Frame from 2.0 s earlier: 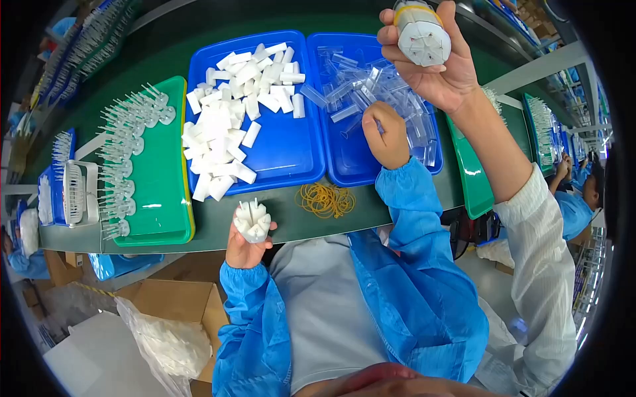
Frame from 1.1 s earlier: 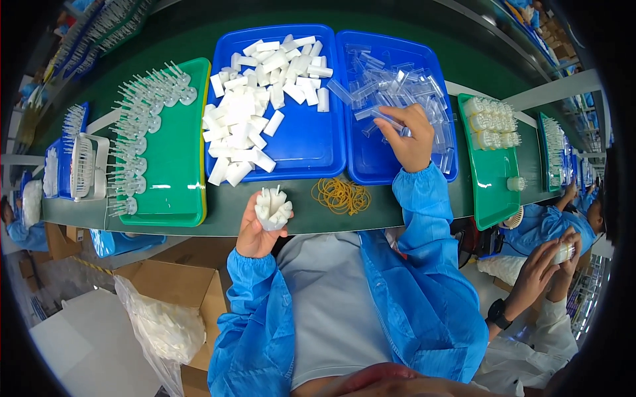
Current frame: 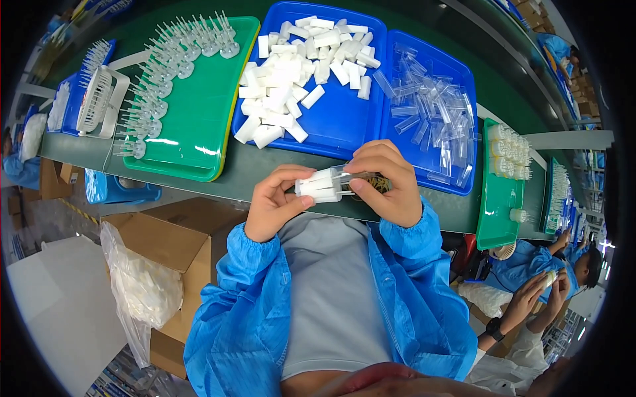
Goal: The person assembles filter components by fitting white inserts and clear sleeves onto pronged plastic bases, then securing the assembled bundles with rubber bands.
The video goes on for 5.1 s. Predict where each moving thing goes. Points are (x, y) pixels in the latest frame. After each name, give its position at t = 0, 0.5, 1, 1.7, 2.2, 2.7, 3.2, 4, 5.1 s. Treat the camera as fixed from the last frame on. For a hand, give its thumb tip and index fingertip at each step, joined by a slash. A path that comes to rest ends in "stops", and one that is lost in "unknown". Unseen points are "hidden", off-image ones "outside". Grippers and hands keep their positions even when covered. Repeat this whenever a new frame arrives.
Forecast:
pronged plastic base with white inserts: (320, 186) (322, 200) (318, 199) (315, 201) (312, 202) (314, 208) (311, 199) (324, 219) (328, 212)
clear plastic sleeve: (352, 176) (338, 189) (345, 195) (337, 199) (343, 198) (347, 204) (349, 193) (329, 213) (333, 209)
left hand: (311, 200)/(311, 174) (318, 211)/(316, 186) (315, 207)/(313, 187) (318, 208)/(317, 195) (320, 210)/(317, 192) (323, 216)/(322, 200) (283, 193)/(301, 168) (295, 207)/(320, 191) (310, 216)/(322, 186)
right hand: (353, 182)/(350, 164) (342, 200)/(357, 143) (344, 206)/(353, 179) (344, 212)/(355, 188) (344, 207)/(347, 187) (352, 217)/(347, 200) (356, 205)/(354, 186) (349, 221)/(336, 210) (345, 222)/(340, 210)

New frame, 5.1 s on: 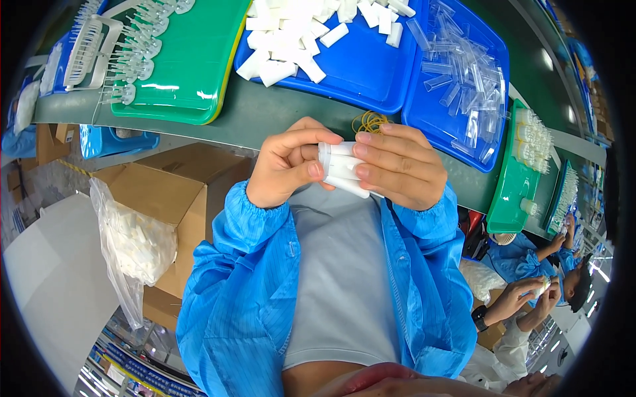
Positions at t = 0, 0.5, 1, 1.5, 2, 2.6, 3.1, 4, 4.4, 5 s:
pronged plastic base with white inserts: (343, 168) (337, 146) (338, 149) (340, 154) (335, 153) (336, 160) (326, 163) (329, 150) (333, 170) (338, 165)
clear plastic sleeve: (436, 82) (437, 94) (437, 106) (378, 155) (373, 153) (370, 163) (364, 168) (377, 155) (344, 164) (343, 164)
left hand: (322, 171)/(338, 136) (313, 158)/(324, 128) (328, 159)/(326, 134) (336, 167)/(340, 140) (339, 165)/(338, 140) (341, 168)/(343, 150) (337, 170)/(340, 154) (294, 137)/(319, 114) (296, 152)/(323, 141) (310, 155)/(329, 141)
right hand: (362, 183)/(359, 167) (430, 103)/(421, 85) (424, 117)/(431, 102) (379, 167)/(370, 142) (371, 169)/(375, 145) (373, 181)/(385, 161) (370, 185)/(374, 170) (381, 169)/(388, 150) (358, 177)/(357, 160) (370, 178)/(360, 167)

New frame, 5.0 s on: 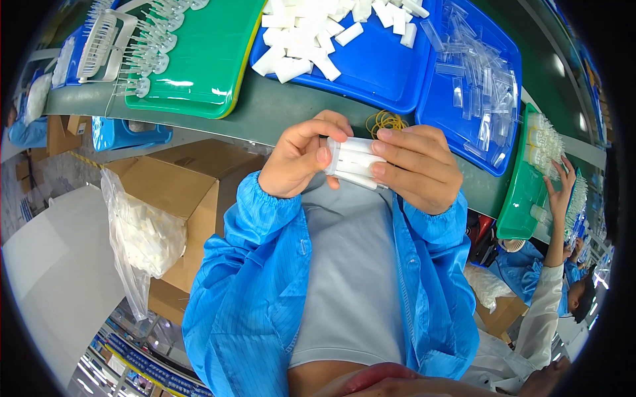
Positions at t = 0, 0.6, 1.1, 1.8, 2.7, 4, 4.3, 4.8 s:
pronged plastic base with white inserts: (352, 162) (352, 164) (364, 156) (351, 137) (342, 118) (350, 130) (348, 133) (347, 142)
clear plastic sleeve: (449, 69) (449, 69) (449, 69) (448, 71) (415, 98) (385, 149) (379, 159) (398, 134)
left hand: (325, 151)/(343, 138) (322, 152)/(344, 137) (341, 151)/(355, 139) (332, 146)/(338, 116) (321, 136)/(334, 112) (330, 141)/(334, 123) (337, 146)/(338, 119) (343, 167)/(340, 130)
right hand: (383, 176)/(374, 164) (380, 180)/(373, 173) (423, 188)/(390, 149) (455, 80)/(458, 62) (416, 112)/(419, 91) (387, 158)/(384, 130) (380, 168)/(380, 140) (404, 147)/(407, 122)

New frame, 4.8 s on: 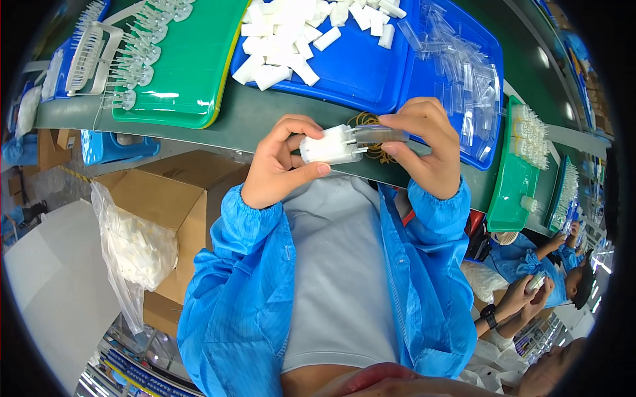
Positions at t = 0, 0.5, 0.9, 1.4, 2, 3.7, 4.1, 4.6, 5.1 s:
pronged plastic base with white inserts: (329, 146) (332, 148) (329, 151) (326, 149) (326, 154) (337, 154) (341, 152) (343, 155) (344, 158)
clear plastic sleeve: (379, 134) (374, 138) (355, 145) (357, 144) (359, 151) (341, 151) (342, 151) (344, 155) (344, 157)
left hand: (326, 171)/(321, 134) (330, 169)/(325, 137) (332, 169)/(329, 141) (326, 164)/(322, 140) (331, 165)/(329, 143) (304, 145)/(322, 132) (320, 172)/(320, 147) (320, 173)/(325, 149) (323, 165)/(332, 145)
right hand: (385, 147)/(386, 121) (375, 152)/(378, 107) (358, 159)/(367, 103) (374, 162)/(375, 146) (370, 166)/(371, 145) (363, 164)/(357, 138) (369, 148)/(363, 130) (371, 159)/(366, 144) (361, 177)/(358, 149)

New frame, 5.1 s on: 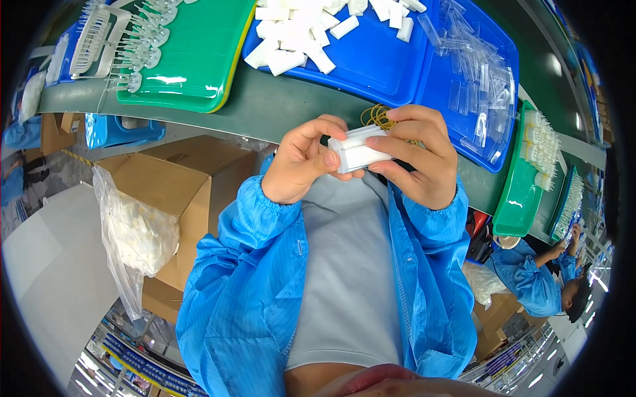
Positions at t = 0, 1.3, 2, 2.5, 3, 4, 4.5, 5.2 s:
pronged plastic base with white inserts: (358, 150) (320, 133) (342, 146) (342, 148) (339, 151) (339, 158) (330, 156) (332, 159)
clear plastic sleeve: hidden (458, 96) (392, 139) (369, 147) (376, 148) (373, 164) (366, 163) (379, 159)
left hand: (336, 156)/(346, 136) (312, 154)/(306, 106) (333, 160)/(333, 130) (343, 167)/(341, 138) (338, 168)/(338, 141) (343, 167)/(343, 156) (337, 166)/(341, 149) (288, 140)/(330, 130)
right hand: (374, 171)/(374, 142) (451, 99)/(454, 82) (402, 151)/(410, 120) (378, 159)/(384, 130) (387, 164)/(391, 142) (378, 182)/(394, 160) (377, 178)/(385, 157) (375, 175)/(387, 151)

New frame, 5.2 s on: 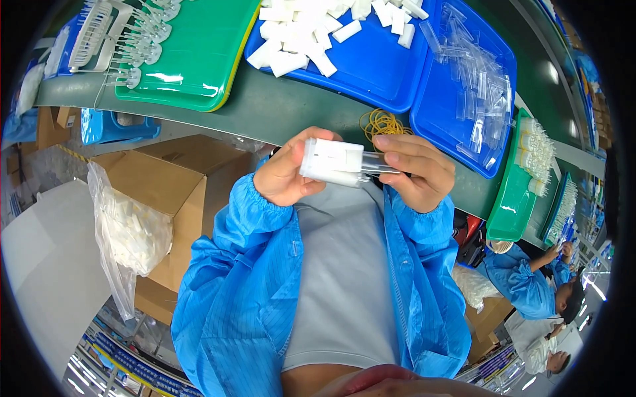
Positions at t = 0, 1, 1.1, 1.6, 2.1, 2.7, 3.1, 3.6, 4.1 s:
pronged plastic base with white inserts: (332, 162) (346, 174) (349, 173) (349, 177) (347, 173) (351, 166) (336, 143) (344, 143) (348, 151)
clear plastic sleeve: (379, 163) (354, 168) (357, 167) (357, 176) (353, 173) hidden hidden hidden hidden
clear plastic sleeve: hidden hidden hidden hidden hidden hidden (471, 108) (442, 121) (383, 143)
left hand: (288, 142)/(330, 133) (310, 151)/(349, 145) (314, 149)/(351, 143) (318, 157)/(349, 149) (317, 165)/(351, 149) (316, 156)/(349, 143) (315, 148)/(327, 125) (333, 167)/(341, 118) (345, 172)/(349, 135)
right hand: (374, 178)/(386, 155) (369, 184)/(374, 161) (372, 182)/(377, 159) (377, 187)/(379, 173) (373, 185)/(375, 167) (385, 216)/(366, 168) (460, 107)/(471, 98) (434, 130)/(451, 93) (382, 153)/(391, 109)

